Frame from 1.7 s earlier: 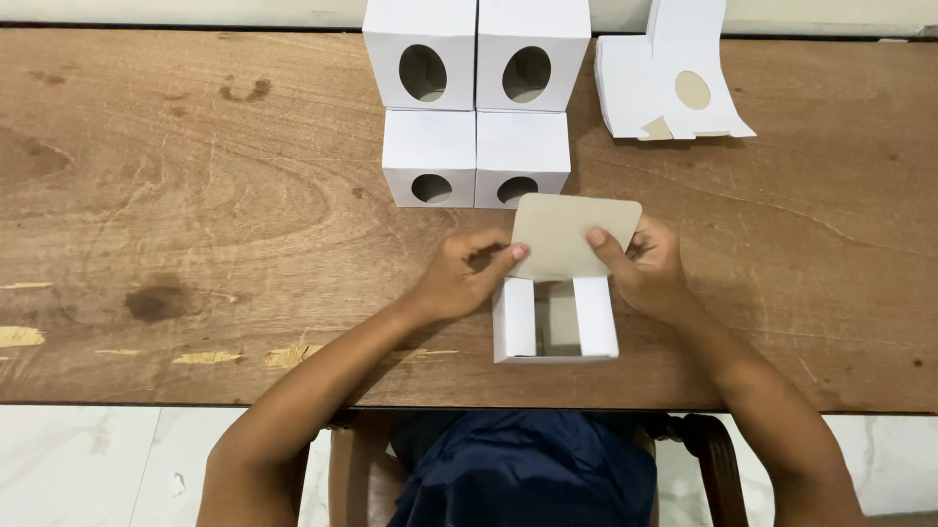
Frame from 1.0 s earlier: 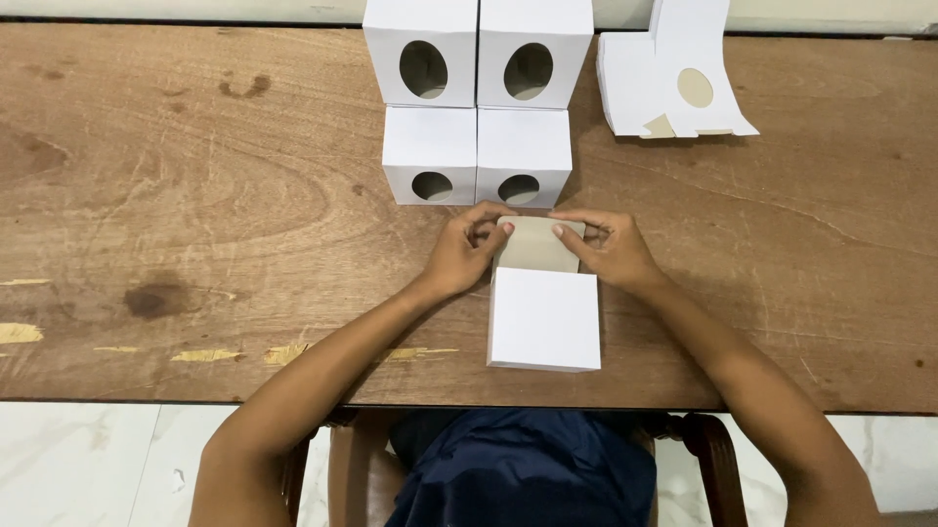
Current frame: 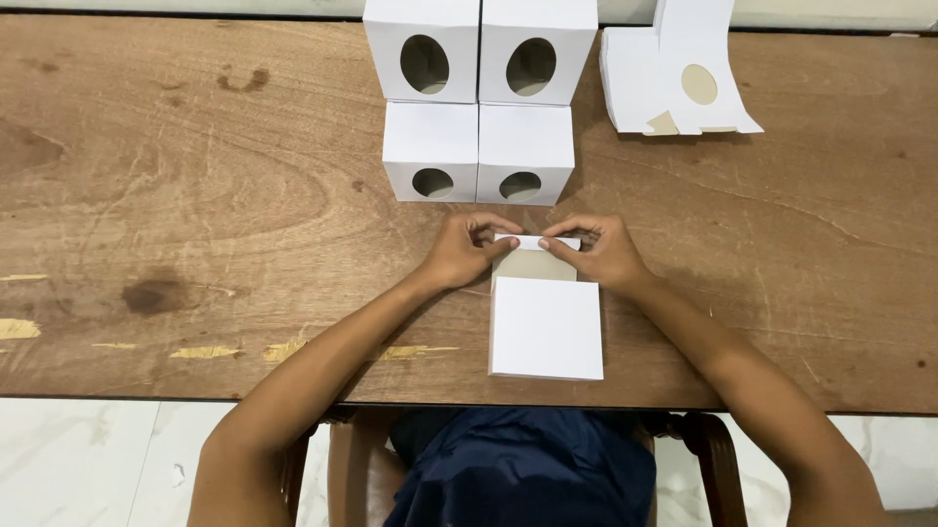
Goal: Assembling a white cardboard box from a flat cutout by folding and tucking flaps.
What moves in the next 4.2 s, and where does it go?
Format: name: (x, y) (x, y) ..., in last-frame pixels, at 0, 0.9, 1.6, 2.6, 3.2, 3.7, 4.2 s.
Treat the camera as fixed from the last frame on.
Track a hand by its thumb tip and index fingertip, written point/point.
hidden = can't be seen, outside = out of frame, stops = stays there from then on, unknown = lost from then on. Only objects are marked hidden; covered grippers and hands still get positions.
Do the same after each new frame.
white cardboard box: (545, 318) (542, 324) (540, 320) (549, 303) (541, 288) (550, 308) (543, 320)
left hand: (517, 243)/(520, 232) (520, 239)/(515, 257) (514, 222)/(504, 257) (526, 240)/(527, 225) (527, 238)/(533, 217) (513, 237)/(525, 242) (507, 231)/(539, 235)
right hand: (546, 245)/(545, 235) (543, 244)/(545, 252) (556, 226)/(572, 253) (575, 209)/(575, 224) (567, 245)/(574, 230) (581, 244)/(579, 235) (584, 241)/(576, 217)

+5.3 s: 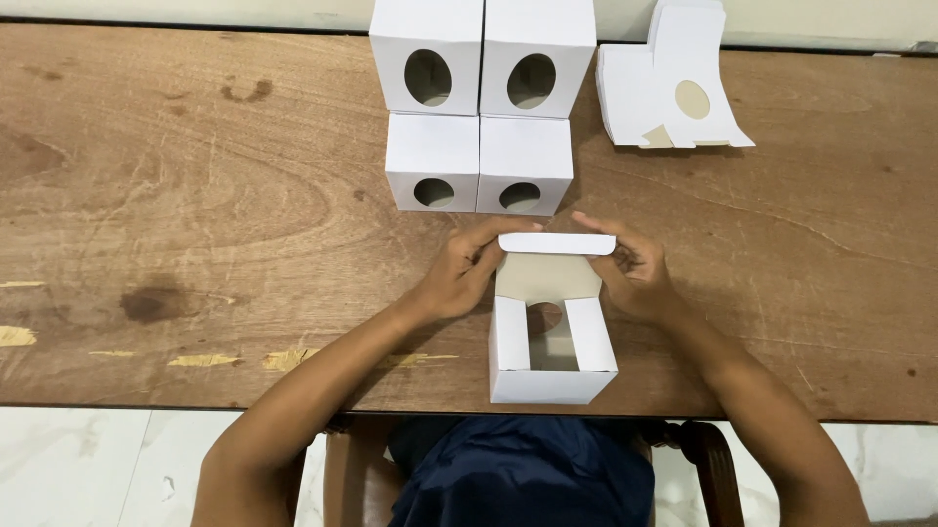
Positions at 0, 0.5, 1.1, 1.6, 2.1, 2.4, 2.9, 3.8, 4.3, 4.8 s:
white cardboard box: (551, 334) (548, 311) (548, 286) (559, 260) (547, 252) (546, 249) (544, 249) (536, 240) (530, 236) (538, 243)
left hand: (500, 233)/(538, 220) (508, 239)/(535, 228) (512, 241)/(538, 218) (535, 307)/(529, 205) (537, 293)/(517, 181) (538, 294)/(517, 182) (538, 299)/(516, 181) (539, 302)/(510, 181) (535, 302)/(504, 181) (540, 307)/(517, 184)
right hand: (589, 251)/(581, 222) (582, 259)/(580, 228) (564, 261)/(570, 229) (616, 214)/(649, 169) (585, 269)/(589, 240) (585, 269)/(580, 246) (589, 264)/(578, 243) (597, 249)/(581, 247) (589, 256)/(590, 251) (574, 273)/(566, 261)

